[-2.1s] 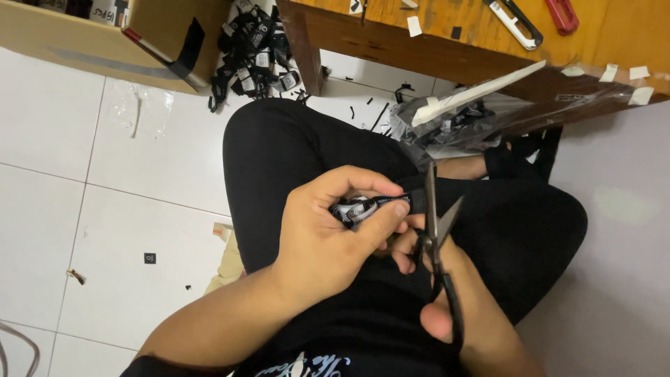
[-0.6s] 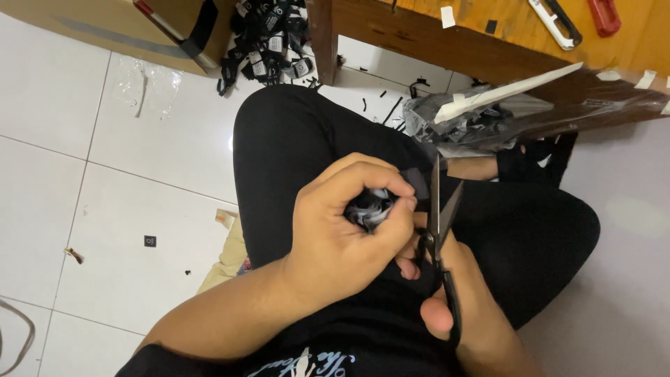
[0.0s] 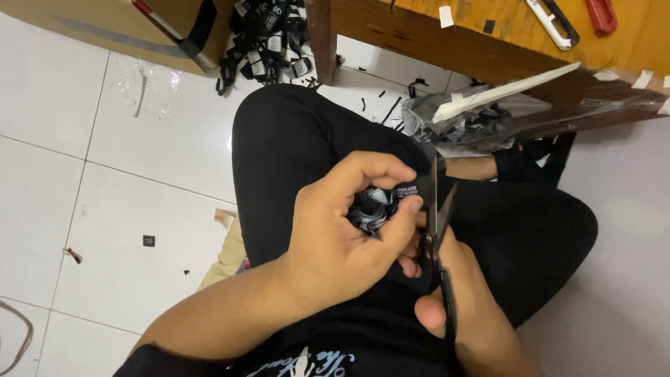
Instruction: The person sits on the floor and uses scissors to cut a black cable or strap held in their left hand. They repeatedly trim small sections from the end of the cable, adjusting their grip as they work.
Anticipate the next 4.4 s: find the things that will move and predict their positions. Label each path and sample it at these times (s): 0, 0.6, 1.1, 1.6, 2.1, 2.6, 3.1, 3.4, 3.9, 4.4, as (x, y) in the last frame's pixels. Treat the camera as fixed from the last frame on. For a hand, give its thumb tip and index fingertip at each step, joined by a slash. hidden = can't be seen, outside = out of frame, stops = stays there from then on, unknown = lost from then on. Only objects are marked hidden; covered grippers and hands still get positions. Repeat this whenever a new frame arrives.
left hand: (416, 206)/(407, 179) (416, 202)/(410, 188) (411, 203)/(407, 189) (402, 203)/(407, 191) stops
right hand: (432, 315)/(397, 212) (425, 314)/(392, 207) (421, 314)/(390, 212) (416, 311)/(389, 212) (420, 310)/(394, 207) (425, 311)/(391, 206) (420, 303)/(391, 209) (423, 302)/(389, 209) (419, 297)/(390, 206) (424, 300)/(392, 205)

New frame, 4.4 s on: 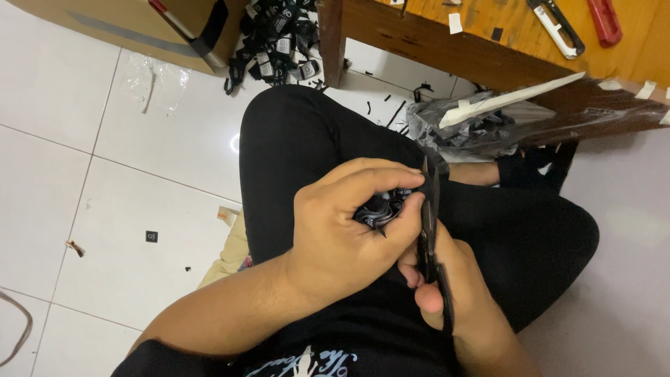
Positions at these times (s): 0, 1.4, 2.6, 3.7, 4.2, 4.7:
right hand: (432, 297)/(398, 205) (421, 287)/(398, 209) (441, 313)/(394, 203) (431, 300)/(397, 207) (424, 296)/(395, 212) (412, 291)/(397, 217)

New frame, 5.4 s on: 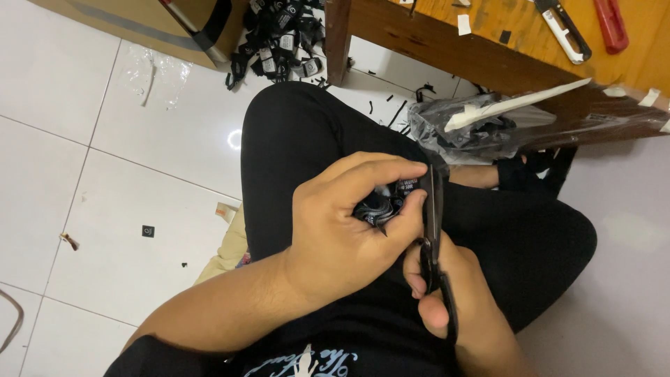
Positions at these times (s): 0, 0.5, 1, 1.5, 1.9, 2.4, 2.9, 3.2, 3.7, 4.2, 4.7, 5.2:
right hand: (439, 311)/(403, 214) (437, 311)/(394, 226) (437, 314)/(397, 222) (435, 308)/(395, 243) (435, 311)/(394, 223) (431, 309)/(392, 228) (430, 300)/(391, 245) (428, 303)/(394, 244) (424, 296)/(396, 235) (416, 295)/(402, 221) (445, 318)/(390, 242) (440, 313)/(393, 238)

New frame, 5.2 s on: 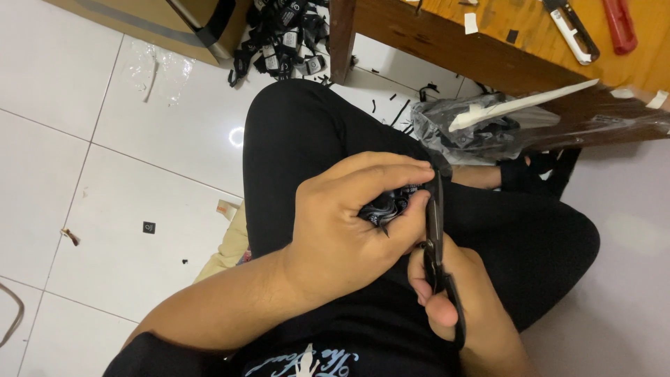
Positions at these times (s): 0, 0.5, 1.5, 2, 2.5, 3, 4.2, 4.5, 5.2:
black-handled scissors: (438, 248) (435, 247) (443, 247) (441, 251) (488, 237) (449, 252) (447, 254) (449, 254) (443, 250)
left hand: (421, 199)/(425, 175) (420, 200)/(422, 173) (421, 199)/(428, 179) (425, 198)/(429, 174) (416, 200)/(426, 178) (420, 206)/(435, 184) (424, 207)/(432, 191) stops
right hand: (445, 313)/(397, 237) (432, 298)/(401, 228) (462, 319)/(398, 235) (451, 321)/(401, 216) (447, 256)/(448, 212) (474, 336)/(405, 233) (475, 329)/(430, 291) (467, 329)/(407, 247) (457, 320)/(410, 260)

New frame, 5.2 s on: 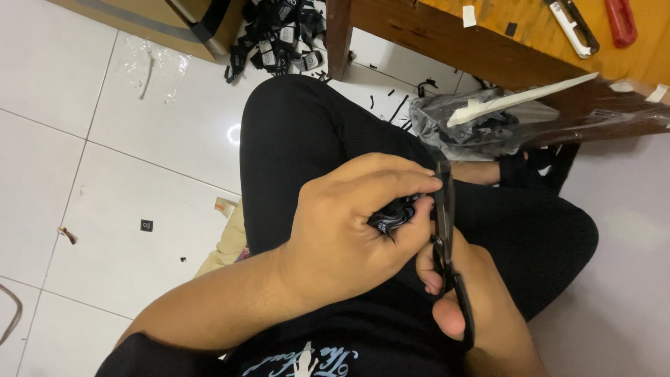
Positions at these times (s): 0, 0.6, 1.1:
right hand: (460, 319)/(411, 258) (455, 312)/(410, 262) (452, 312)/(418, 277)

